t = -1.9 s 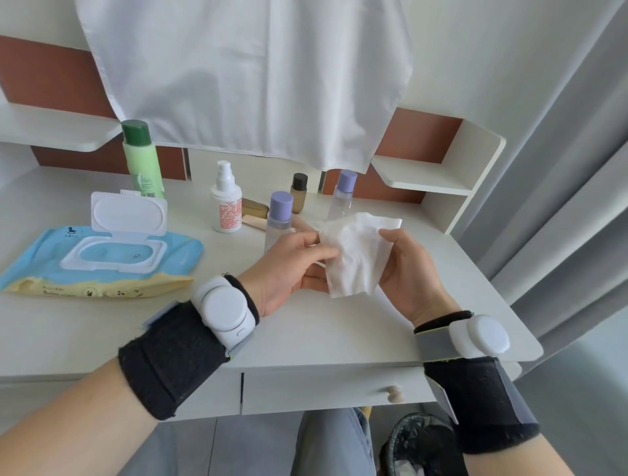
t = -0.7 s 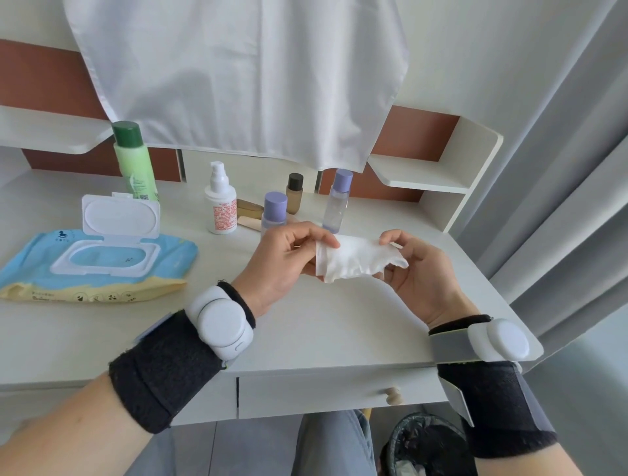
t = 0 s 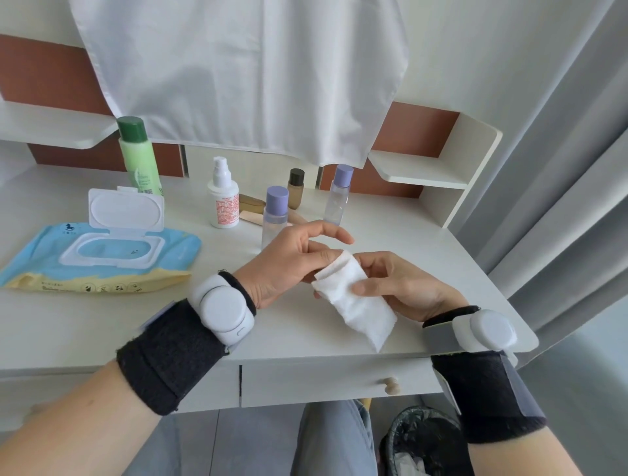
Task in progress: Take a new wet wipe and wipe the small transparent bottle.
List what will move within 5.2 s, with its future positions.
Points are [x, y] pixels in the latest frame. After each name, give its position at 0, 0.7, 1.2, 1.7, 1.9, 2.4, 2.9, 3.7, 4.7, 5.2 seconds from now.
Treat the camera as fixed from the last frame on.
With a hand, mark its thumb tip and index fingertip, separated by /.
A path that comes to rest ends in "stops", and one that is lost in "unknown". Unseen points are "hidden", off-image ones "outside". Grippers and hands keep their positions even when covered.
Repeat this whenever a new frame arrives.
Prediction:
white wet wipe: [356, 300] [339, 233] [335, 207] [295, 230] [287, 256] [307, 274] [301, 263] [302, 262] [331, 247] [389, 246]
small clear bottle with purple cap: [275, 219] [275, 226] [299, 237] [300, 241] [300, 251] [306, 263] [296, 243] [293, 238] [292, 212] [347, 216]
left hand: [340, 254]/[353, 245] [281, 200]/[271, 169] [296, 194]/[295, 194] [297, 191]/[284, 198] [306, 212]/[293, 209] [304, 217]/[312, 211] [287, 200]/[296, 198] [279, 197]/[288, 190] [291, 172]/[288, 162] [362, 189]/[357, 176]
right hand: [344, 288]/[330, 280] [347, 228]/[335, 222] [337, 209]/[326, 200] [293, 221]/[295, 210] [283, 235]/[284, 245] [282, 269]/[279, 265] [278, 276]/[286, 277] [276, 284]/[287, 275] [319, 261]/[318, 260] [406, 227]/[377, 218]

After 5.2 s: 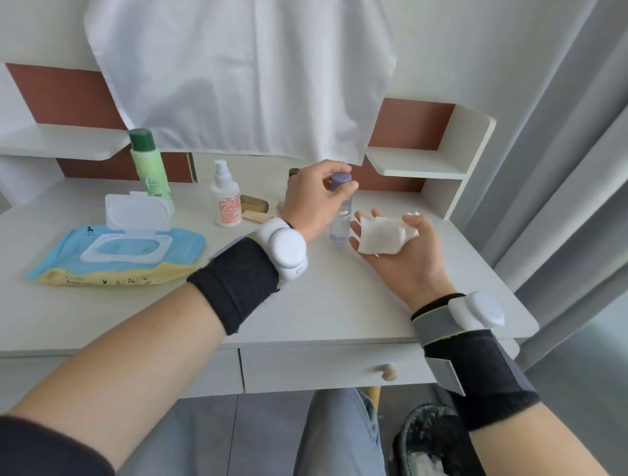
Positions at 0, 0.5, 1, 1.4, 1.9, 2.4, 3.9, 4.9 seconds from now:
white wet wipe: [383, 236] [405, 233] [396, 231] [352, 224] [351, 242] [353, 244] [337, 216] [317, 219]
small clear bottle with purple cap: [341, 209] [376, 206] [379, 201] stops
small clear bottle with purple cap: [334, 188] [334, 188] [334, 188] [334, 188] [334, 188] [334, 192] [300, 236] [307, 240]
left hand: [353, 182]/[349, 170] [394, 187]/[389, 175] [385, 226]/[372, 228] [343, 201]/[343, 207] [343, 187]/[342, 189] [349, 167]/[340, 166] [304, 195]/[316, 206] [301, 201]/[307, 217]
right hand: [396, 216]/[371, 210] [438, 205]/[389, 207] [423, 207]/[384, 203] [387, 206]/[363, 215] [360, 230]/[349, 222] [359, 232]/[352, 224] [338, 200]/[335, 211] [315, 203]/[306, 216]

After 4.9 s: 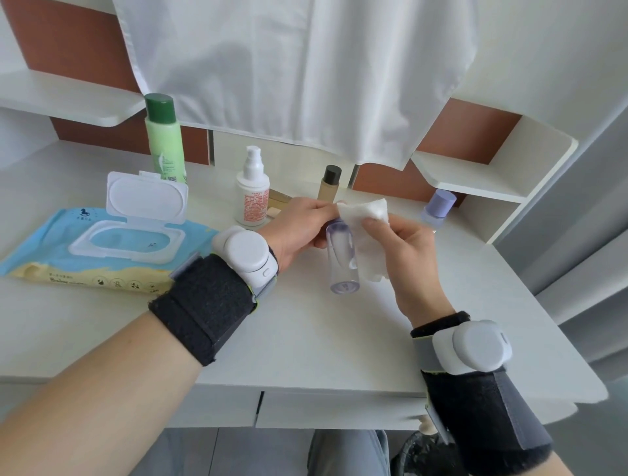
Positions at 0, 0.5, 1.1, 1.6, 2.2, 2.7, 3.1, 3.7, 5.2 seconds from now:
white wet wipe: [366, 236] [358, 251] [384, 246] [381, 228] [391, 253] [390, 242] [392, 228] [391, 226] [393, 222]
small clear bottle with purple cap: [341, 253] [335, 248] [326, 211] [340, 239] [335, 225] [338, 229] [349, 232] [355, 240] [342, 228]
left hand: [341, 208]/[343, 226] [341, 194]/[343, 217] [314, 165]/[333, 168] [347, 188]/[363, 199] [329, 175]/[348, 178] [365, 197]/[368, 183] [358, 201]/[377, 181] [351, 194]/[350, 209] [327, 184]/[337, 203]
right hand: [366, 216]/[352, 229] [352, 226]/[342, 249] [385, 232]/[386, 257] [383, 209]/[378, 225] [385, 229]/[385, 246] [397, 226]/[392, 226] [401, 222]/[394, 209] [404, 217]/[389, 215] [394, 216]/[389, 232]

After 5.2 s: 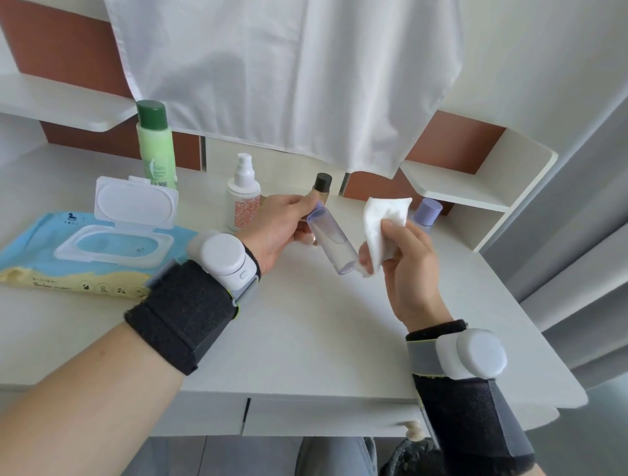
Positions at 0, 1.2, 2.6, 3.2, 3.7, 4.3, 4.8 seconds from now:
white wet wipe: [381, 230] [370, 244] [356, 247] [355, 265] [347, 275] [358, 283] [366, 255]
small clear bottle with purple cap: [330, 236] [320, 240] [323, 241] [324, 255] [316, 241] [306, 209] [313, 218]
left hand: [317, 192]/[327, 210] [359, 212]/[343, 213] [346, 193]/[345, 205] [340, 208]/[342, 217] [327, 190]/[332, 206] [299, 157]/[314, 168] [312, 167]/[331, 177]
right hand: [381, 224]/[376, 239] [385, 242]/[388, 242] [371, 236]/[353, 218] [355, 236]/[335, 225] [343, 244]/[324, 242] [358, 257]/[340, 265] [374, 233]/[363, 228]

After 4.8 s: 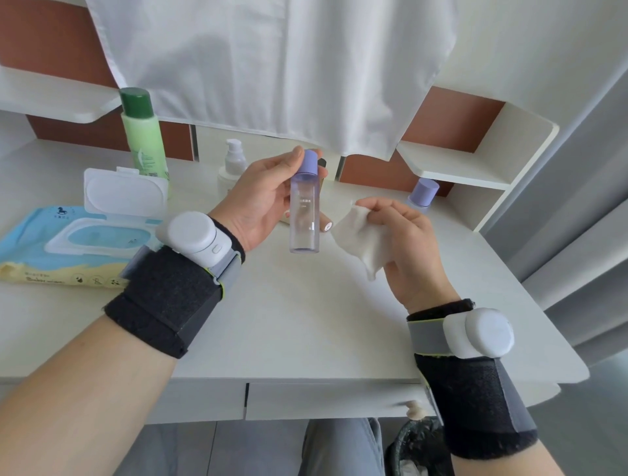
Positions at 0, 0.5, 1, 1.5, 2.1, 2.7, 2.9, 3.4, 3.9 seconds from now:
white wet wipe: [361, 238] [371, 225] [369, 215] [366, 208] [358, 206] [362, 221] [356, 224] [362, 216] [369, 219]
small clear bottle with purple cap: [305, 202] [309, 205] [309, 172] [309, 172] [309, 172] [309, 172] [309, 172] [307, 188] [306, 201]
left hand: [302, 150]/[322, 160] [329, 180]/[329, 161] [328, 174]/[326, 161] [361, 209]/[363, 200] [347, 206]/[353, 192] [352, 192]/[361, 193] [349, 206]/[353, 191] [344, 190]/[343, 183] [320, 178]/[316, 157]
right hand: [369, 216]/[356, 210] [377, 208]/[370, 192] [380, 205]/[389, 178] [379, 200]/[389, 174] [362, 210]/[359, 200] [377, 222]/[368, 214] [381, 228]/[361, 212] [362, 207]/[369, 210] [369, 208]/[378, 210]

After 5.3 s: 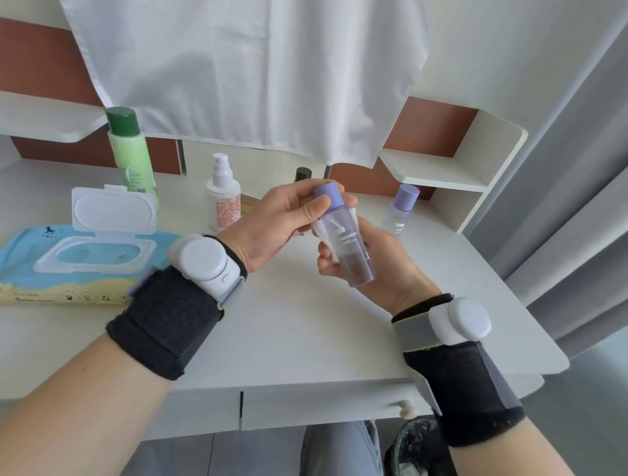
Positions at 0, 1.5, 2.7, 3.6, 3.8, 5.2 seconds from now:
white wet wipe: [327, 233] [342, 228] [346, 213] [361, 217] [335, 213] [347, 230]
small clear bottle with purple cap: [344, 236] [330, 206] [328, 207] [324, 207] [328, 222] [358, 232]
left hand: [330, 198]/[342, 195] [310, 174]/[318, 170] [304, 176]/[310, 168] [288, 168]/[290, 180] [308, 181]/[303, 194] [329, 182]/[343, 193]
right hand: [338, 212]/[315, 231] [346, 205]/[323, 222] [354, 203]/[341, 216] [371, 208]/[348, 220] [340, 208]/[321, 208] [340, 222]/[318, 229]

